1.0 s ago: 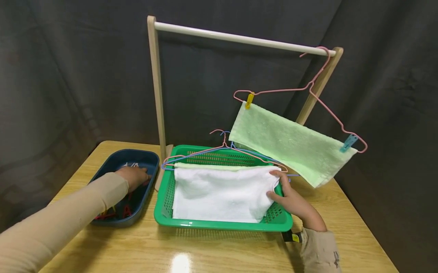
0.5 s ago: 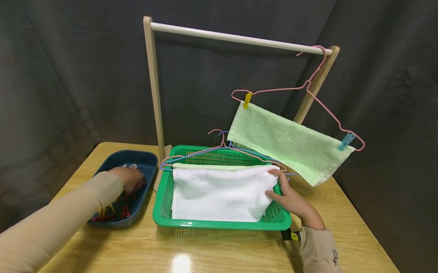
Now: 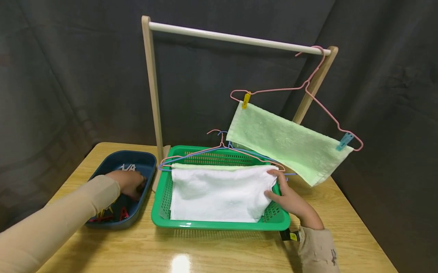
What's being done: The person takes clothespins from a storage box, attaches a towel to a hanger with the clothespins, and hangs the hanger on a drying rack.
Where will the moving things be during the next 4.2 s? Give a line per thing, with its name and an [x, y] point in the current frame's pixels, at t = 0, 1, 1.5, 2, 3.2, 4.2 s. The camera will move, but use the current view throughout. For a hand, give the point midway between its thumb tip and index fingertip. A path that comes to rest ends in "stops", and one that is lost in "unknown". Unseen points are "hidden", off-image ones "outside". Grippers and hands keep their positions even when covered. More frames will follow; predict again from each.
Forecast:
red clothespin: hidden hidden [140, 191] hidden hidden [149, 160]
right hand: [269, 182] [270, 182] [270, 182] [273, 184] [260, 154] [243, 150]

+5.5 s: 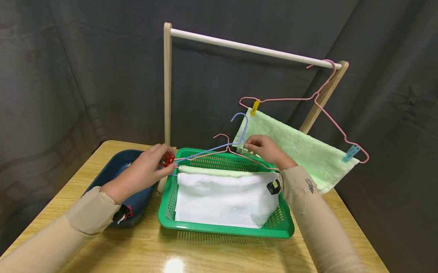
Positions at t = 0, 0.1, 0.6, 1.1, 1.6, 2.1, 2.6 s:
blue wire hanger: [242, 144] [243, 144] [250, 142] [266, 129] [275, 119] stops
white towel: [224, 199] [224, 199] [229, 198] [230, 183] [233, 175] stops
red clothespin: [168, 159] [170, 159] [177, 160] [175, 152] [177, 141] stops
left hand: [176, 162] [177, 162] [182, 164] [177, 156] [177, 146] [176, 139] [175, 138]
right hand: [248, 148] [249, 147] [258, 145] [271, 134] [281, 124] stops

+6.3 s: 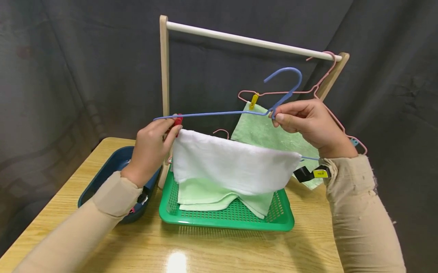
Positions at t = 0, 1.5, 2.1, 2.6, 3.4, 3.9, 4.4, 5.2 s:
blue wire hanger: [270, 113] [268, 116] [263, 126] [260, 129] [257, 137] [255, 139] [252, 140] [251, 142]
white towel: [233, 163] [233, 170] [234, 177] [232, 178] [231, 182] [231, 183] stops
red clothespin: [178, 122] [178, 132] [182, 144] [181, 146] [181, 151] [181, 154] [180, 156] [180, 159]
left hand: [180, 125] [163, 130] [151, 138] [144, 153] [137, 166] [141, 169] unknown
right hand: [279, 119] [275, 122] [269, 130] [266, 135] [263, 143] [261, 145] [259, 146] [258, 147]

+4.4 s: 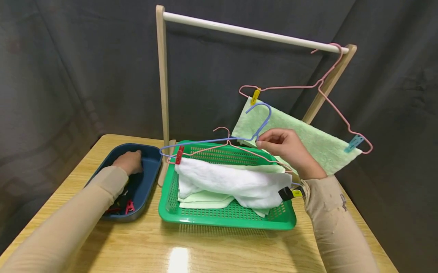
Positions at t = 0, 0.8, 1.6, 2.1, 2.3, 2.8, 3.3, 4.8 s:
gray clothespin: hidden hidden [141, 160] [140, 161] [139, 160] [138, 155] [141, 150] [141, 138]
right hand: [261, 144] [261, 145] [260, 145] [260, 145] [261, 145] [261, 145] [260, 142] [267, 136]

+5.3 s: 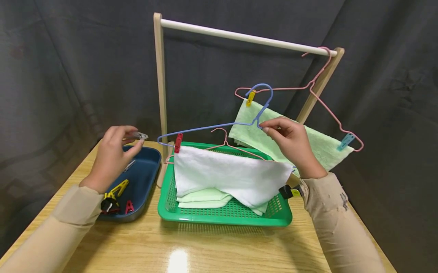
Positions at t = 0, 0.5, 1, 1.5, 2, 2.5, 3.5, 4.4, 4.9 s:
blue wire hanger: [255, 122] [257, 117] [260, 111] [263, 102] [255, 98] [244, 101] [240, 107] stops
white towel: [229, 175] [229, 171] [227, 168] [225, 162] [216, 158] [213, 162] [211, 171] [202, 155] [200, 154]
red clothespin: [178, 143] [176, 138] [172, 131] [170, 122] [161, 114] [152, 122] [151, 126] stops
gray clothespin: [140, 136] [141, 133] [137, 127] [132, 120] [157, 126] [202, 140] [238, 145] [256, 149] [257, 152]
left hand: [138, 138] [138, 136] [132, 129] [124, 123] [146, 130] [200, 142] [244, 146] [258, 149] [262, 150]
right hand: [267, 128] [269, 123] [271, 117] [275, 109] [267, 105] [256, 107] [250, 113] stops

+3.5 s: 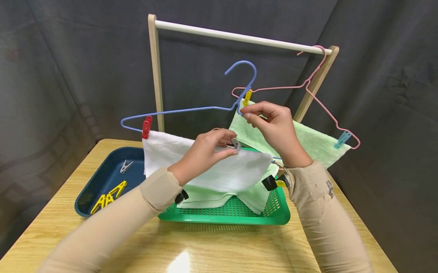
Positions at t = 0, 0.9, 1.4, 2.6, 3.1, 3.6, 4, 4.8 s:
white towel: [208, 171] [198, 155] stops
red clothespin: [146, 127] [147, 126] [147, 127] [149, 122] [148, 124] [146, 125] [147, 122] [148, 117]
gray clothespin: [235, 144] [252, 148] stops
left hand: [240, 146] [255, 148] [259, 149] [261, 149] [259, 148] [259, 150] stops
right hand: [246, 112] [247, 112] [245, 113] [247, 113] [244, 119] [248, 122] [250, 119] [251, 118]

